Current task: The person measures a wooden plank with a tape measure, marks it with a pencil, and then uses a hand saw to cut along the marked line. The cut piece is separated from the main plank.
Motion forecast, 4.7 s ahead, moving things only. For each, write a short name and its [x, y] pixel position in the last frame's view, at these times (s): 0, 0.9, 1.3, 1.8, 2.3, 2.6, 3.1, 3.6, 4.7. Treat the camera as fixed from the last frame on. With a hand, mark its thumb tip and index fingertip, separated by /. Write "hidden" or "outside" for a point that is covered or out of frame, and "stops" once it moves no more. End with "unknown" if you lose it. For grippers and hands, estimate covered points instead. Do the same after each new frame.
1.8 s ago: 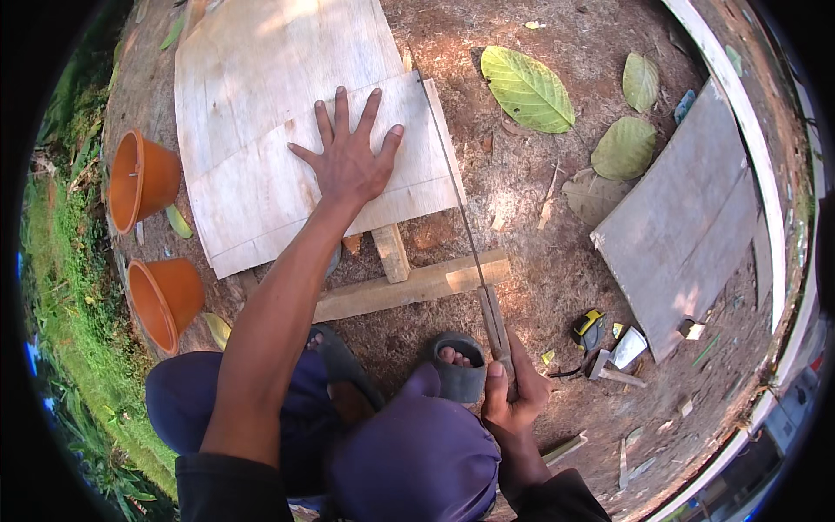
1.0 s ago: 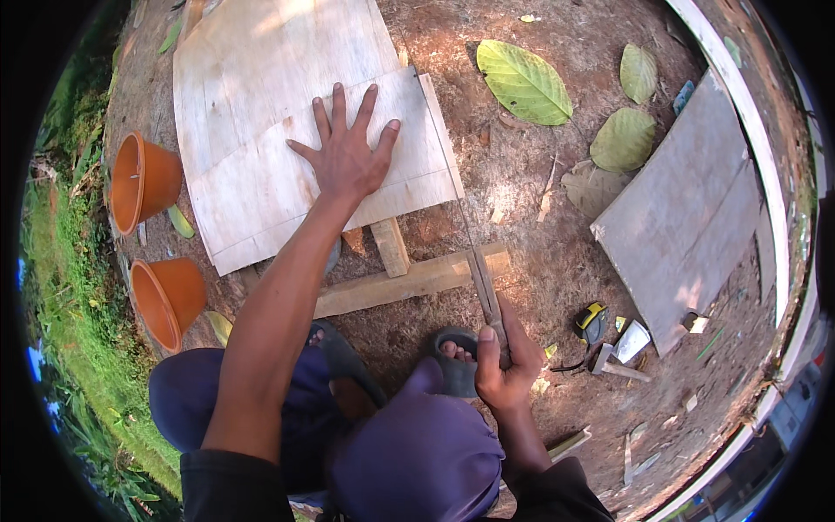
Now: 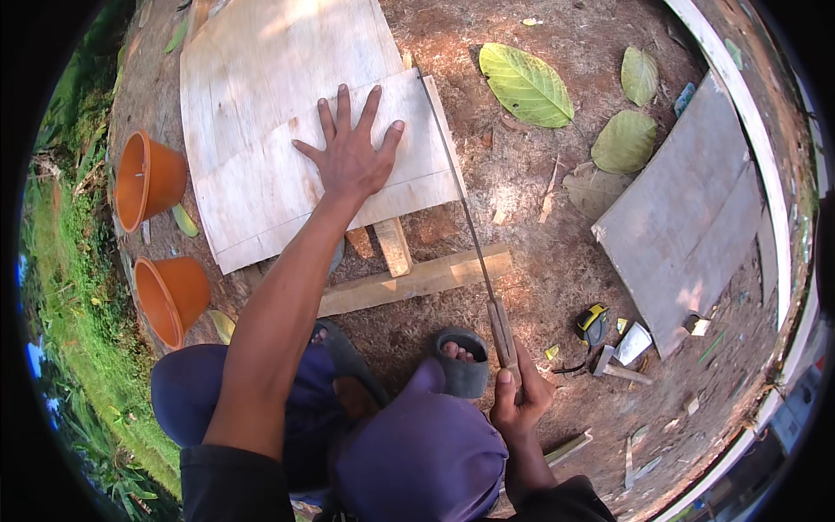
hand saw with wooden handle: [484, 271] [485, 275] [475, 248] [487, 273] [488, 271] [484, 266] [492, 289] [489, 278] [483, 268]
right hand: [503, 367]/[516, 333] [498, 365]/[514, 330] [495, 348]/[509, 315] [504, 372]/[522, 336] [511, 372]/[523, 337] [504, 369]/[520, 334] [509, 387]/[526, 354] [506, 378]/[521, 345] [498, 360]/[513, 328]

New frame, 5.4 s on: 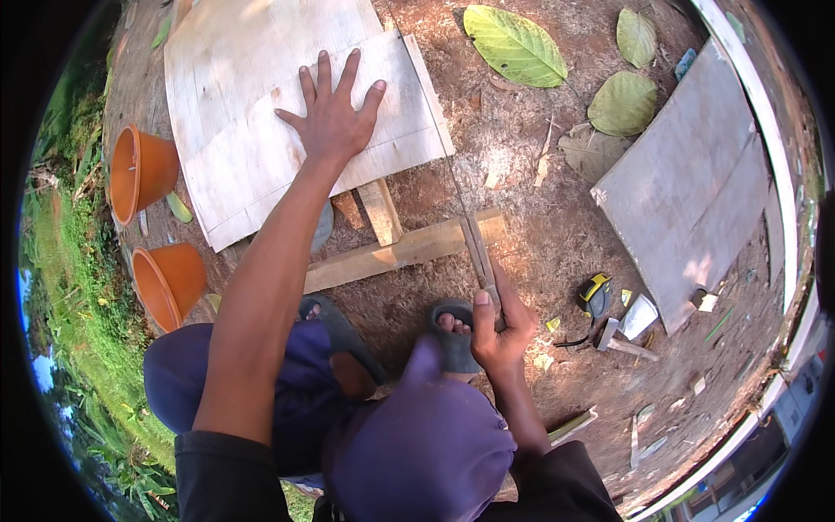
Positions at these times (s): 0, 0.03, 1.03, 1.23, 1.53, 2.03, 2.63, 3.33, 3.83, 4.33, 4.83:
hand saw with wooden handle: [461, 198] [465, 213] [486, 256] [460, 182] [480, 238] [470, 207] [488, 271] [477, 234] [488, 267] [494, 276] [483, 263]
right hand: [490, 316]/[503, 282] [492, 320]/[505, 287] [507, 352]/[519, 317] [485, 295]/[495, 262] [495, 333]/[512, 297] [489, 322]/[506, 286] [504, 363]/[518, 332] [498, 340]/[511, 308] [506, 363]/[519, 331] [509, 372]/[523, 342] [497, 371]/[512, 339]

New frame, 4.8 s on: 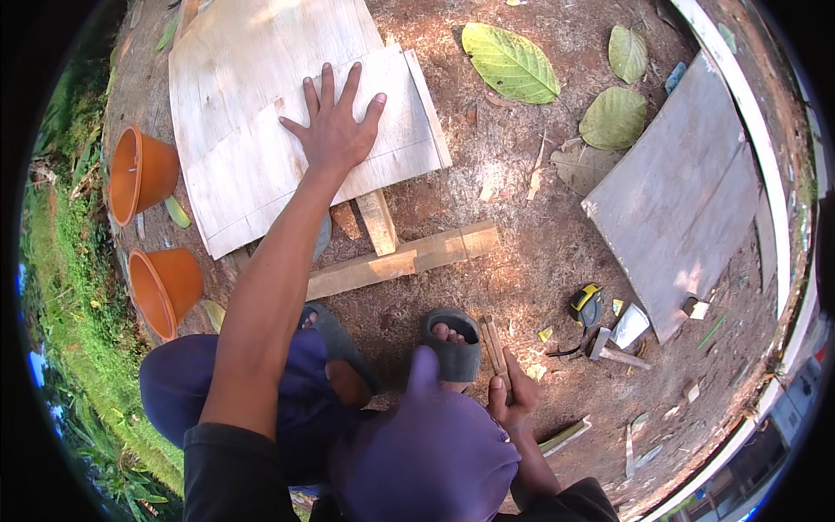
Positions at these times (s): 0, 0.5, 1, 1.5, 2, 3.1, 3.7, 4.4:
hand saw with wooden handle: [476, 274] [473, 245] [484, 248] [479, 261] [470, 238] [471, 250] [471, 268] [467, 239]
right hand: [491, 380]/[505, 348] [491, 358]/[506, 324] [513, 364]/[528, 332] [499, 370]/[514, 336] [496, 352]/[509, 318] [496, 357]/[510, 322] [493, 363]/[503, 329] [489, 345]/[504, 311]

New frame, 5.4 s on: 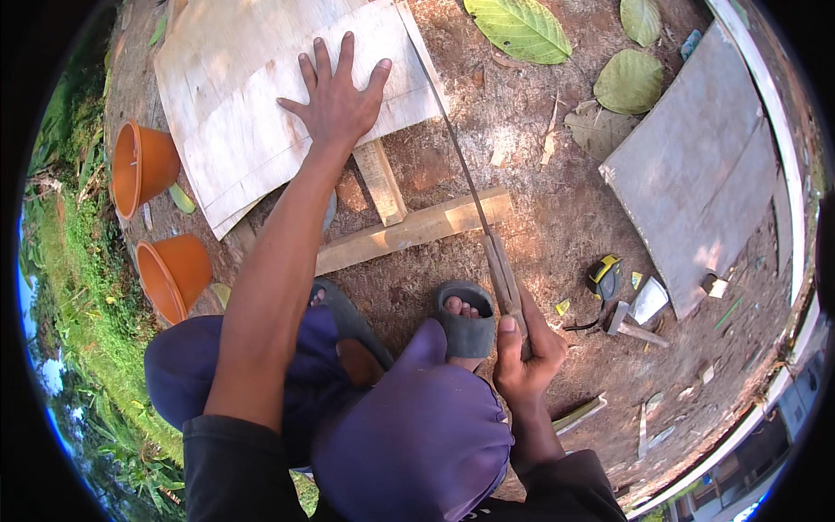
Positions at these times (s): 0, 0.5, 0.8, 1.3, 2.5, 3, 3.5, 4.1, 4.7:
hand saw with wooden handle: [478, 205] [482, 226] [476, 196] [480, 214] [487, 240] [492, 242] [481, 201] [491, 242] [482, 211]
right hand: [508, 332]/[520, 296] [511, 344]/[525, 307] [507, 322]/[520, 287] [503, 328]/[518, 293] [507, 346]/[521, 311] [509, 347]/[524, 313] [503, 317]/[517, 283] [512, 342]/[526, 308] [509, 323]/[522, 290]

